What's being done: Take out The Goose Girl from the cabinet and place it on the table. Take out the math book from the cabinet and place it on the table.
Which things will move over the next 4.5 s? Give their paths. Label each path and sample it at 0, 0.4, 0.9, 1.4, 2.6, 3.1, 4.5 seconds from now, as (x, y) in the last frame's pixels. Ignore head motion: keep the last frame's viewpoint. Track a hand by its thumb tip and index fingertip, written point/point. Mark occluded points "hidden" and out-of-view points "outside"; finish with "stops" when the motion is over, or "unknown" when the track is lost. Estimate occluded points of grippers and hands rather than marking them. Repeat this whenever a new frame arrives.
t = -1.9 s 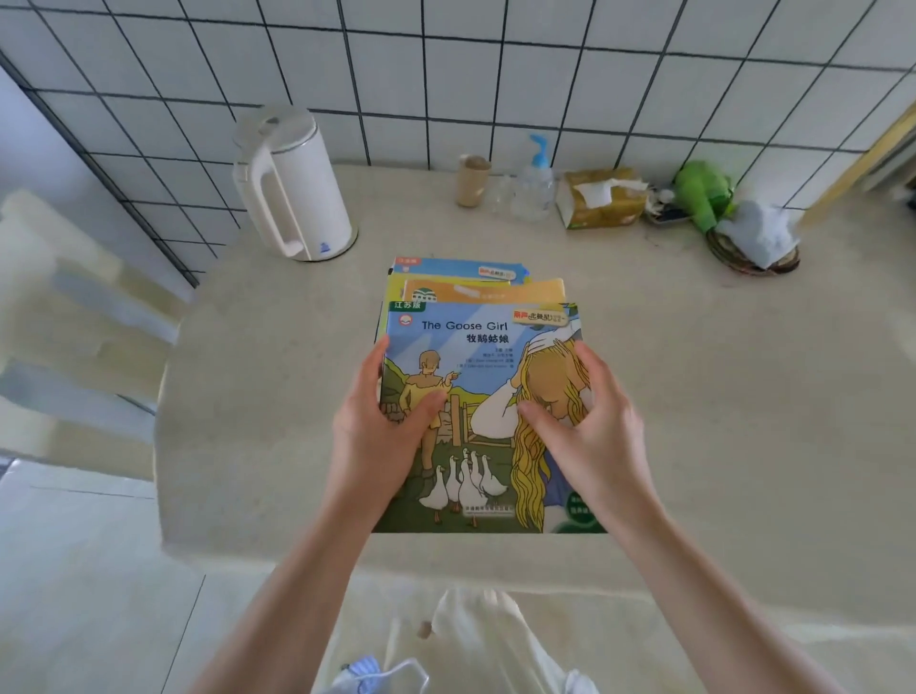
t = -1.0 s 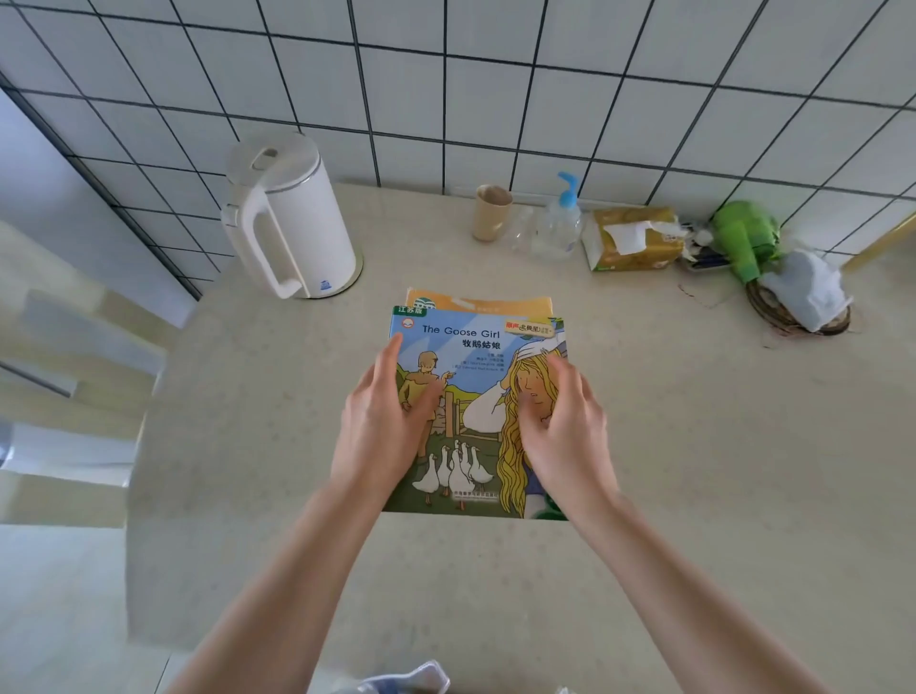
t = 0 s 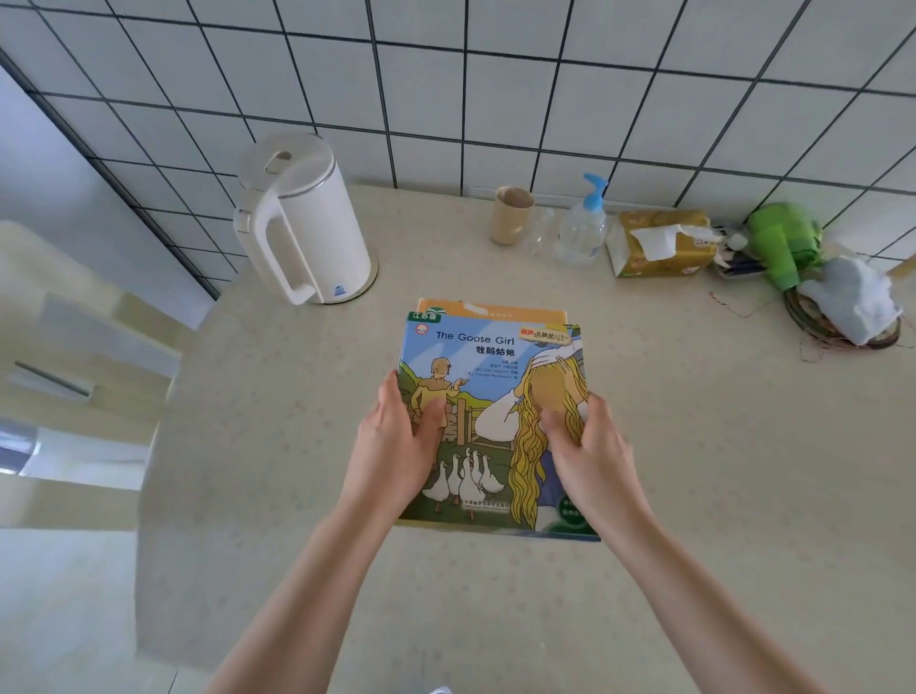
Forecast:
left hand: (438, 395)/(413, 379) (437, 396)/(398, 362) (444, 460)/(428, 414) (497, 647)/(513, 599) unknown
right hand: (551, 408)/(562, 412) (550, 409)/(555, 418) (593, 485)/(600, 438) (599, 687)/(626, 634) unknown

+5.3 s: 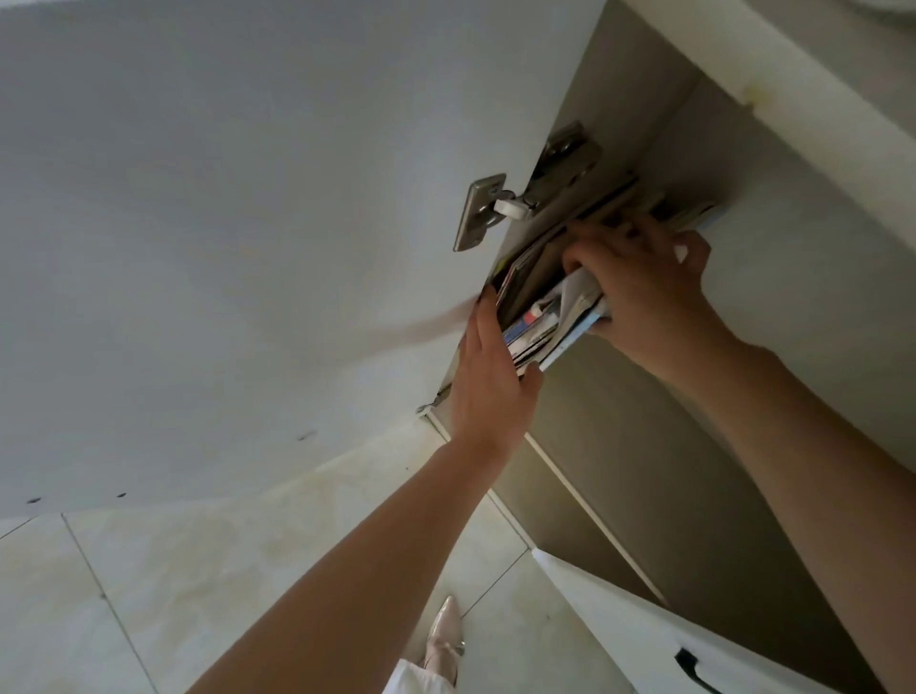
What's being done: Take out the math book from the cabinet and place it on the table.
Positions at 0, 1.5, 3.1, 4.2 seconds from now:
stack of books with blue-green math textbook on top: (572, 293) (571, 342) (555, 358) (548, 433)
left hand: (531, 360)/(489, 284) (545, 387)/(504, 350) (498, 397)/(478, 344) (529, 457)/(496, 391)
right hand: (593, 330)/(570, 270) (567, 367)/(524, 306) (612, 374)/(598, 325) (591, 476)/(641, 414)

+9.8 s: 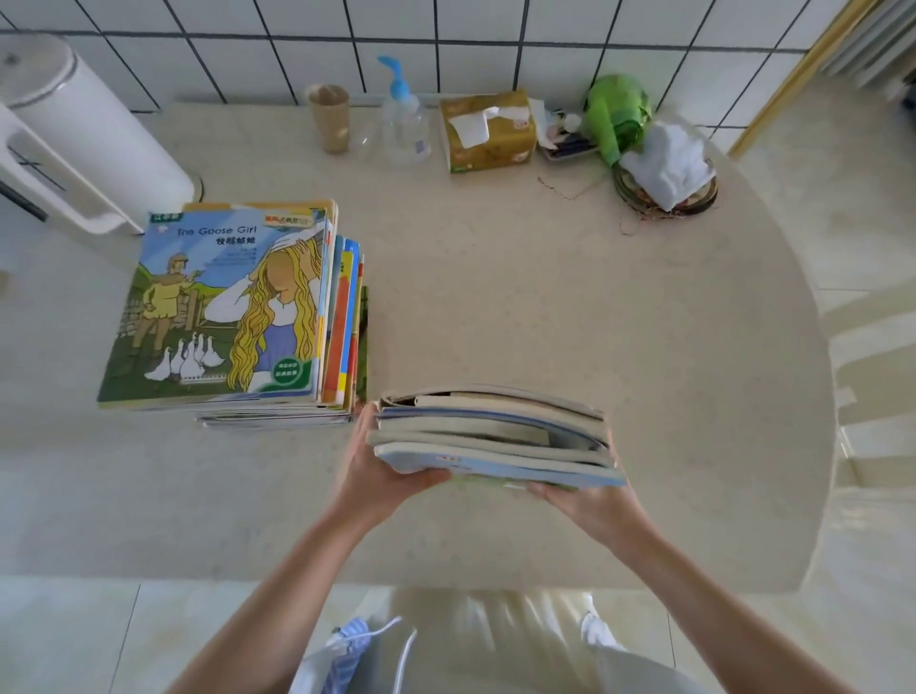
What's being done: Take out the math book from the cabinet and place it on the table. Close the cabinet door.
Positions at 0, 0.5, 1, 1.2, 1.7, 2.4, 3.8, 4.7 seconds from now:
stack of books with blue-green math textbook on top: (494, 438) (495, 436) (489, 366) (479, 345) (451, 314) (448, 312) (426, 405) hidden
left hand: (448, 469)/(411, 422) (443, 474)/(422, 430) (453, 408)/(407, 361) (440, 370)/(402, 354) (416, 347)/(394, 332) (427, 355)/(396, 316) (465, 642)/(481, 655) outside
right hand: (524, 487)/(557, 422) (534, 495)/(549, 452) (527, 412)/(538, 371) (508, 381)/(516, 363) (479, 339)/(486, 345) (485, 349)/(498, 324) outside outside

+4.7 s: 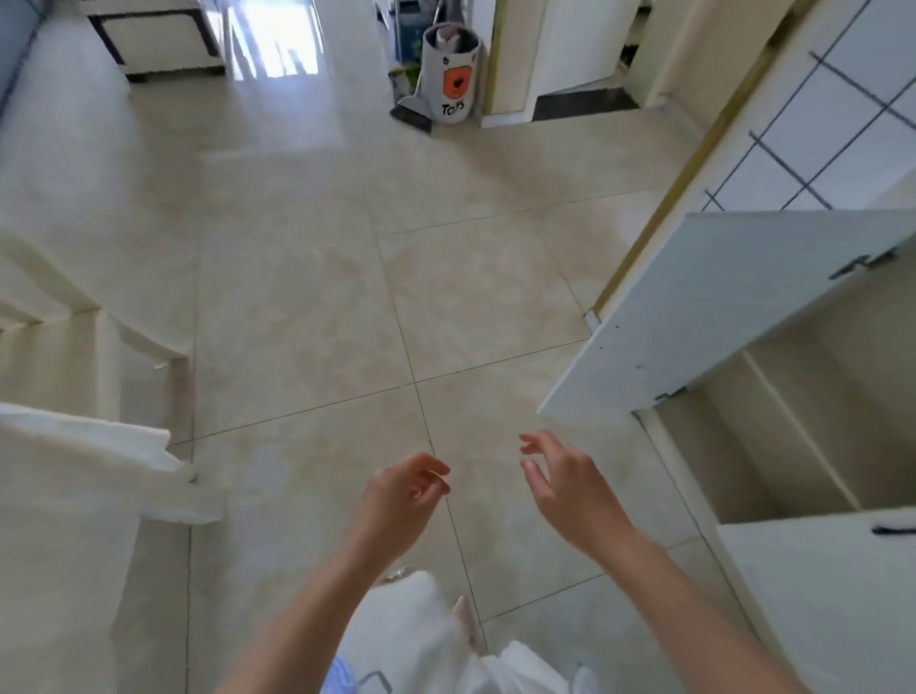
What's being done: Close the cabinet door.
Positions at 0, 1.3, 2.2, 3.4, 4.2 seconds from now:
white cabinet door with black handle: (708, 308) (763, 180) (914, 278) outside outside
left hand: (438, 486)/(453, 477) (744, 216)/(729, 223) (879, 323)/(883, 319) outside outside
right hand: (526, 457)/(520, 436) (689, 200)/(714, 232) (846, 373)/(853, 359) outside outside

